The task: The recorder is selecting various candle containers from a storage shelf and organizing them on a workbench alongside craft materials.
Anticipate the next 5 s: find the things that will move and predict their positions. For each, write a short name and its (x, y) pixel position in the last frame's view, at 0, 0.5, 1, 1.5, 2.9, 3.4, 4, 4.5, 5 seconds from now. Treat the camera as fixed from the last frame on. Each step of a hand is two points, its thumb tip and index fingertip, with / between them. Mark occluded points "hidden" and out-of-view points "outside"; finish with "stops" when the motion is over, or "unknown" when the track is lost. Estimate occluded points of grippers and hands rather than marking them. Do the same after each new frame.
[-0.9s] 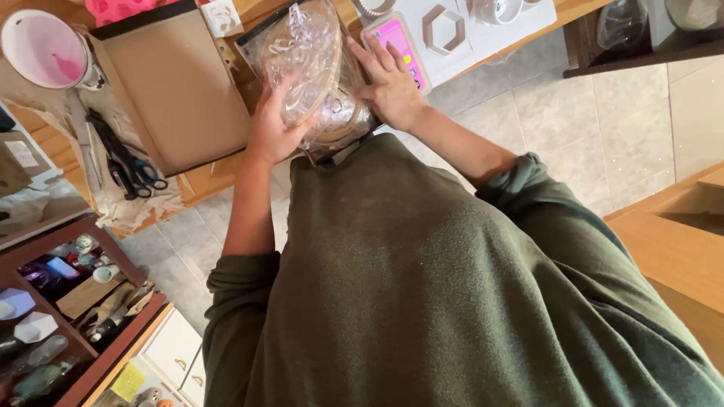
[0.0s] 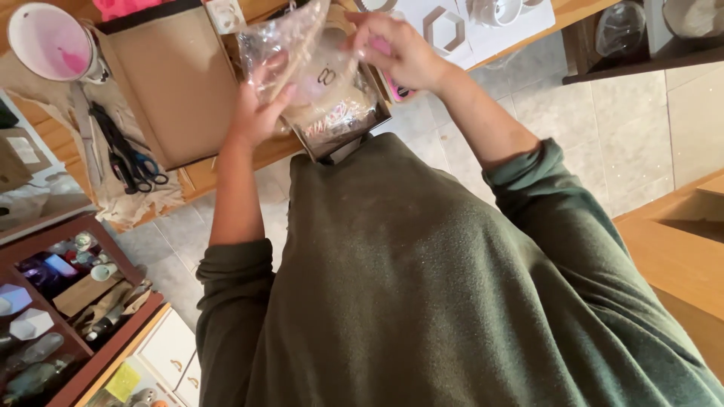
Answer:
clear bag with thin beige coil: (285, 47) (264, 33) (280, 28) (283, 33) (279, 22) (305, 46) (297, 43) (319, 75) hidden
clear bag marked 8 with thick beige coil: (330, 79) (315, 46) (360, 89) (363, 88) (468, 53) (465, 52) (462, 51) (350, 66) (314, 81)
left hand: (293, 90)/(285, 59) (273, 71)/(273, 50) (266, 61)/(269, 38) (279, 69)/(273, 42) (255, 52)/(266, 34) (261, 63)/(276, 62) (281, 82)/(291, 43) (330, 124)/(316, 90) (282, 123)/(264, 103)
right hand: (356, 56)/(358, 53) outside/(344, 1) (379, 9)/outside outside outside unknown

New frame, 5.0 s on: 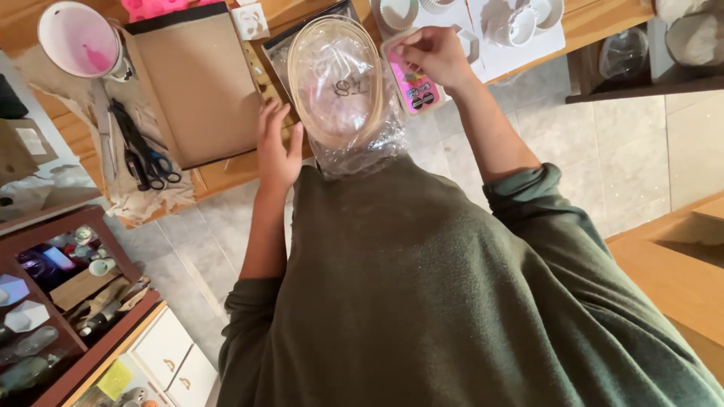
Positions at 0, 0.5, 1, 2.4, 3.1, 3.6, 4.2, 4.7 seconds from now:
clear bag marked 8 with thick beige coil: (337, 85) (338, 81) (331, 69) (318, 54) (322, 58) (307, 54) (308, 50) (319, 56)
clear bag of flat wooden strips: hidden hidden hidden hidden (352, 108) (356, 112) (413, 113) (433, 82)
left hand: (304, 125)/(287, 105) (310, 126)/(307, 117) (372, 143)/(350, 96) (324, 99)/(319, 84) (311, 106)/(305, 73) (302, 99)/(295, 78) (293, 100)/(292, 77) (307, 108)/(305, 84)
right hand: (400, 51)/(401, 51) (383, 89)/(386, 86) (400, 102)/(407, 100) (364, 118)/(365, 92) (360, 98)/(362, 92) (370, 132)/(381, 103) (467, 138)/(451, 107) (471, 132)/(469, 100)

